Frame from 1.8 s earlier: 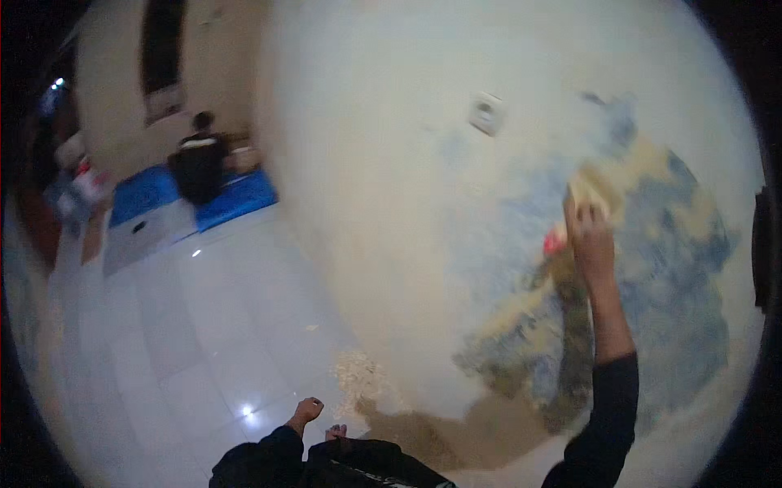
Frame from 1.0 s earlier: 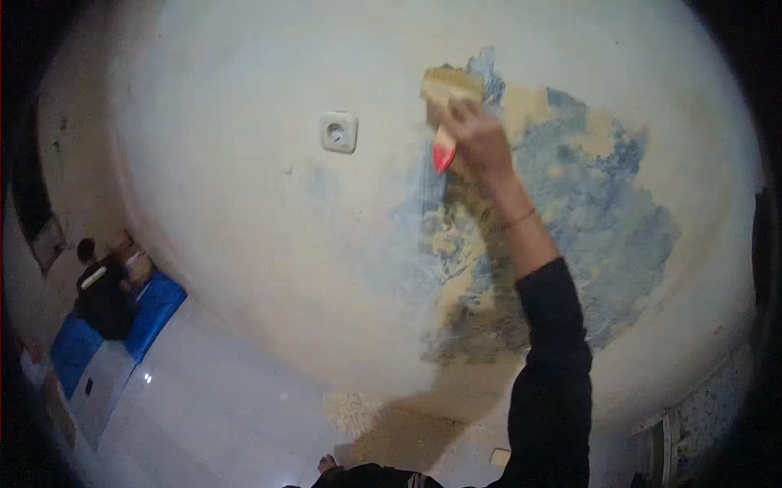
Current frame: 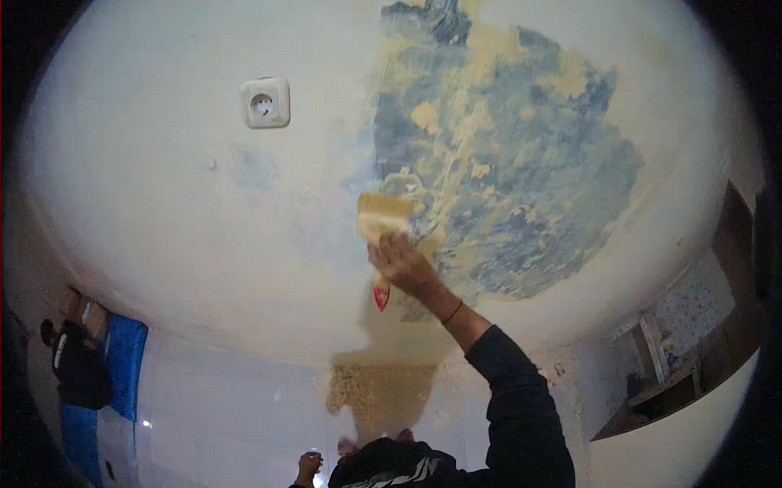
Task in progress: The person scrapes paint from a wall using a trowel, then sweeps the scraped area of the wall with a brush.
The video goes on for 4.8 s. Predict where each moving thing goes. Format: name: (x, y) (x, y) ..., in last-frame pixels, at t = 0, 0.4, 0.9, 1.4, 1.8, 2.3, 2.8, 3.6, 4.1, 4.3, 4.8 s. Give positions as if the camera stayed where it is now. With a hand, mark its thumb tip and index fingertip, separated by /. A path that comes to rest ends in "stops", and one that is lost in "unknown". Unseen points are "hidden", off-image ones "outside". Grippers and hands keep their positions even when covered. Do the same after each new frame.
wide paint brush with red-tipped handle: (384, 229) (370, 260) (401, 267) (373, 253) (359, 218) (352, 218) (332, 296) (450, 305) (456, 303) (516, 283) (541, 255)
left hand: (318, 454)/(320, 454) (286, 460)/(288, 461) (312, 455)/(314, 455) (300, 446)/(301, 447) (316, 455)/(318, 456) (293, 456)/(295, 457) (319, 448)/(321, 448) (268, 464)/(266, 464) (277, 441)/(274, 437) (292, 436)/(288, 432) (346, 425)/(339, 420)
right hand: (384, 256)/(376, 245) (382, 262)/(371, 258) (400, 289)/(390, 276) (381, 256)/(365, 249) (364, 242)/(352, 228) (360, 229)/(348, 216) (340, 306)/(330, 297) (449, 321)/(448, 311) (452, 316)/(449, 309) (516, 295)/(515, 289) (542, 265)/(544, 260)

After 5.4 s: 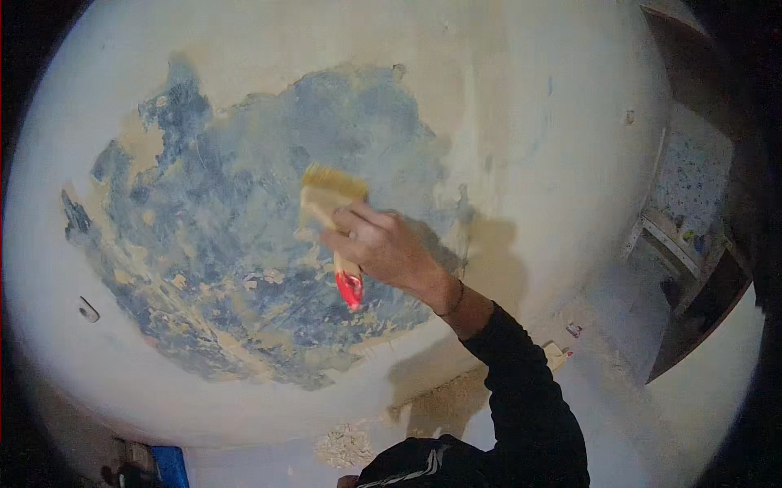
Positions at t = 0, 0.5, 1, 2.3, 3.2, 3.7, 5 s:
wide paint brush with red-tipped handle: (335, 215) (355, 231) (426, 419) (505, 388) stops
worn reddish piece of sandpaper: (573, 329) (573, 329) (573, 329) (573, 329) (573, 329) (585, 311) hidden
left hand: (359, 453)/(360, 454) (344, 455)/(346, 452) (417, 429)/(426, 440) (507, 405)/(507, 407) (530, 421)/(526, 426) (573, 338)/(566, 333) (624, 299)/(623, 303)
right hand: (343, 240)/(330, 234) (366, 262)/(354, 254) (421, 434)/(413, 420) (540, 435)/(543, 430) (582, 409)/(580, 404) (593, 373)/(590, 372) (620, 329)/(615, 327)

